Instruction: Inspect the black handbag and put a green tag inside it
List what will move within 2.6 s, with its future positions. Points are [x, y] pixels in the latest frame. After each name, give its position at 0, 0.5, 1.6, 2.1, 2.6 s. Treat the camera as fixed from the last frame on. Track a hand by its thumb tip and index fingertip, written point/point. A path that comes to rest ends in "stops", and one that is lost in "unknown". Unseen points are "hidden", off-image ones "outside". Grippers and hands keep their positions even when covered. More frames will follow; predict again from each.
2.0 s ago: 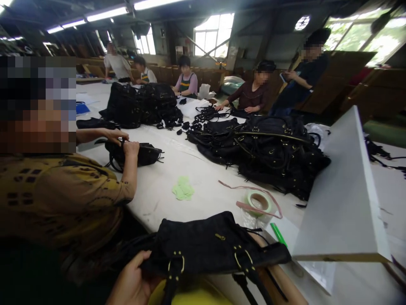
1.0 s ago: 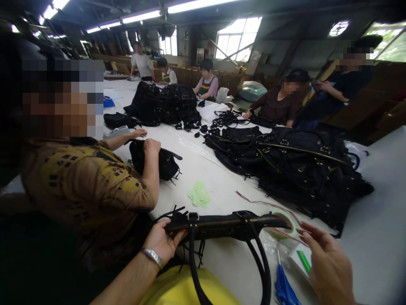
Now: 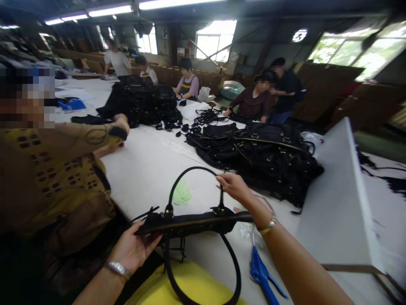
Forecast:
black handbag with gold zipper: [192, 225] [190, 222] [179, 226] [181, 220] [178, 223]
left hand: [149, 223]/[152, 221] [146, 223]/[150, 217] [117, 222]/[119, 224] unknown
right hand: [218, 178]/[221, 186] [253, 190]/[247, 190] [196, 211]/[184, 207] [131, 226]/[133, 224] [191, 218]/[186, 226]

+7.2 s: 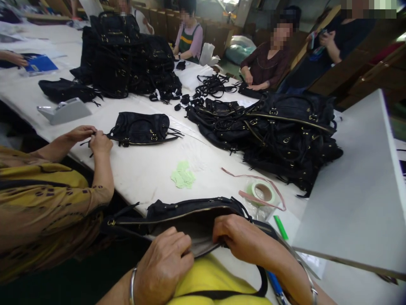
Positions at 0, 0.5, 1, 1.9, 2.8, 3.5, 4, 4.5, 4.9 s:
black handbag with gold zipper: [193, 222] [203, 230] [194, 226] hidden [205, 231] stops
right hand: [231, 239]/[214, 247] [238, 262]/[225, 263] [242, 198]/[236, 199] [215, 181]/[210, 178] [243, 247]/[237, 256] [250, 259]/[240, 257] [254, 266]/[241, 261] stops

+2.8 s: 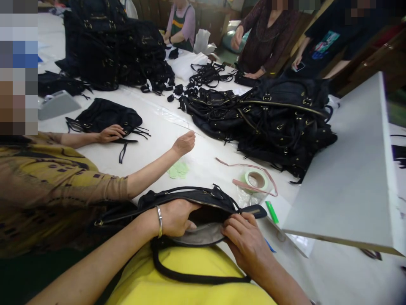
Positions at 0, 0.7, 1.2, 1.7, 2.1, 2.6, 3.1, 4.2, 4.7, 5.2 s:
black handbag with gold zipper: [193, 216] [194, 216] [193, 214] [195, 215] [196, 215] [193, 213] [192, 214] [194, 194] [191, 190] [214, 182]
right hand: [229, 229]/[224, 237] [235, 239]/[226, 238] [238, 245]/[227, 242] [238, 246]/[230, 243] [239, 245]/[228, 241] [233, 227]/[222, 225] [233, 226]/[220, 222] [206, 217]/[194, 203] [223, 199]/[213, 205] [247, 149]/[236, 152]

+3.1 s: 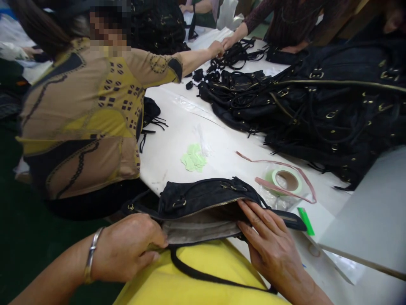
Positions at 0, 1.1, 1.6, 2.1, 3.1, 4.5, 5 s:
black handbag with gold zipper: [206, 212] [210, 192] [207, 186] [235, 181] [227, 189] [205, 213] [202, 215]
right hand: [255, 234]/[239, 227] [223, 219]/[209, 202] [245, 201]/[232, 207] [283, 143]/[266, 146] [243, 181]/[237, 182] unknown

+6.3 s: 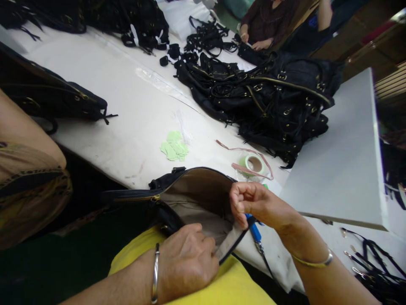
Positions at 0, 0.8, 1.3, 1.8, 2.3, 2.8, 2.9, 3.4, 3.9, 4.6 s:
black handbag with gold zipper: [195, 206] [197, 208] [196, 206] [201, 209] [203, 216] [206, 220] [206, 220] [202, 222] [201, 224] [192, 217]
left hand: [213, 257]/[204, 267] [218, 258]/[209, 266] [215, 247]/[207, 258] [206, 258]/[204, 260] [218, 231]/[225, 226] [210, 226]/[209, 230] [200, 227]/[200, 232] [216, 233]/[214, 231] [212, 235]/[213, 233] unknown
right hand: [236, 207]/[240, 208] [234, 221]/[226, 230] [249, 235]/[240, 236] [248, 232]/[240, 238] [249, 244]/[240, 246] [253, 248]/[242, 250] [253, 251]/[242, 252] [245, 249]/[232, 242] [243, 252]/[231, 245] [226, 257]/[226, 247]

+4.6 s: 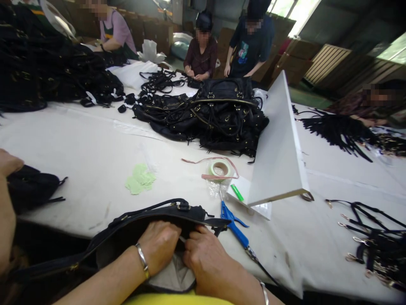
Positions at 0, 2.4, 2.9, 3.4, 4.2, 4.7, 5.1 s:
black handbag with gold zipper: [152, 246] [162, 240] [154, 233] stops
small light green tag: hidden [149, 177] [175, 228] [176, 229] hidden hidden hidden
right hand: [193, 279]/[193, 267] [154, 177]/[150, 175] [185, 227]/[182, 234] [187, 230]/[188, 239] [188, 228]/[187, 234] [184, 230]/[182, 237] unknown

